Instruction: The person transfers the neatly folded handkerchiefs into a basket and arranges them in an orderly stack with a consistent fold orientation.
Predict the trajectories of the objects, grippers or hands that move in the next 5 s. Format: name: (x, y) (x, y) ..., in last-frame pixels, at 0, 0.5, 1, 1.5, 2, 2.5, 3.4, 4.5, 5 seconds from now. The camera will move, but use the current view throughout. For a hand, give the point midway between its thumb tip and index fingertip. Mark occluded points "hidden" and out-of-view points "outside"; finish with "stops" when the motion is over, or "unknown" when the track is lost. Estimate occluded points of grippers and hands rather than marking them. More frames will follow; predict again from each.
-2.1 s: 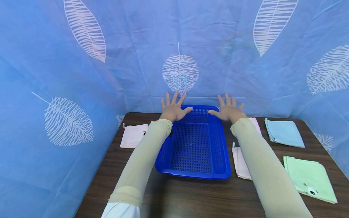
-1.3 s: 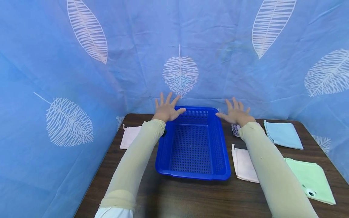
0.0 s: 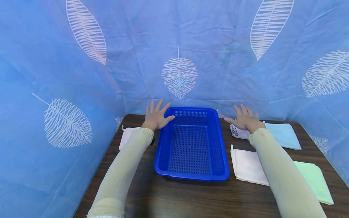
left hand: (176, 109) (176, 111) (176, 116) unknown
right hand: (234, 111) (236, 115) (241, 116) (246, 120) (248, 124) (251, 130) (253, 140) (259, 152) (262, 155)

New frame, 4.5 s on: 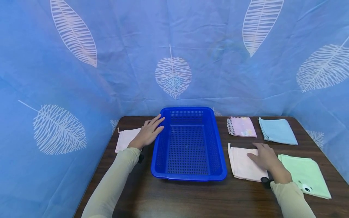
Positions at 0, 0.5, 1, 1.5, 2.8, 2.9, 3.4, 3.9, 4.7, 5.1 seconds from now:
pale pink folded handkerchief with loop: (248, 163) (248, 163) (248, 163) (246, 163) (249, 161) (250, 160) (250, 160) (249, 159) (252, 154) (252, 146)
right hand: (256, 149) (259, 152) (259, 154) (260, 158) (264, 154) (264, 154) (265, 155) (264, 155) (266, 150) (266, 143)

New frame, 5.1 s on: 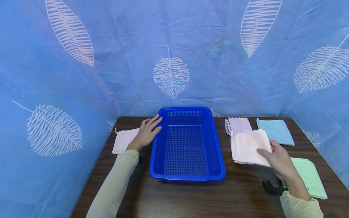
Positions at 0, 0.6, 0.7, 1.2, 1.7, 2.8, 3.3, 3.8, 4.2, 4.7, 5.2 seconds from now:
pale pink folded handkerchief with loop: (250, 147) (247, 133) (246, 132) (238, 126) (229, 123) (208, 116) (199, 114) (192, 111) (186, 111) (184, 114) (185, 118)
right hand: (264, 143) (261, 129) (259, 127) (252, 121) (243, 117) (223, 111) (213, 110) (205, 108) (198, 107) (196, 111) (197, 115)

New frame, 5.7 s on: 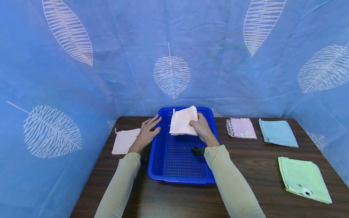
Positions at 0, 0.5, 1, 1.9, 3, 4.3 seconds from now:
pale pink folded handkerchief with loop: (184, 122) (183, 126) (185, 129) (184, 133) stops
right hand: (196, 118) (194, 122) (193, 126) (200, 125) (197, 122) (185, 118)

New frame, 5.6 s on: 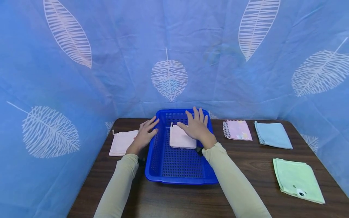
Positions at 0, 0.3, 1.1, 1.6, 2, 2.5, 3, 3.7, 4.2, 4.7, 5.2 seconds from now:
right hand: (186, 117) (189, 114) (197, 112) (205, 113) (212, 112) (223, 115) (232, 117) (241, 124) (242, 128) (248, 132) (250, 135)

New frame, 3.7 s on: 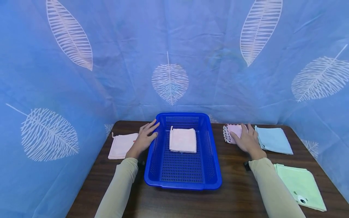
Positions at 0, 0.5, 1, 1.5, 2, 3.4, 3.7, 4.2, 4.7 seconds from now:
pink lace-trimmed folded handkerchief: (235, 132) (235, 132) (235, 132) (236, 137) (237, 137) (237, 140) (237, 140) (242, 142) (243, 143)
right hand: (241, 128) (242, 132) (248, 136) (250, 139) (249, 137) (252, 139) (253, 139) (253, 138) (252, 136)

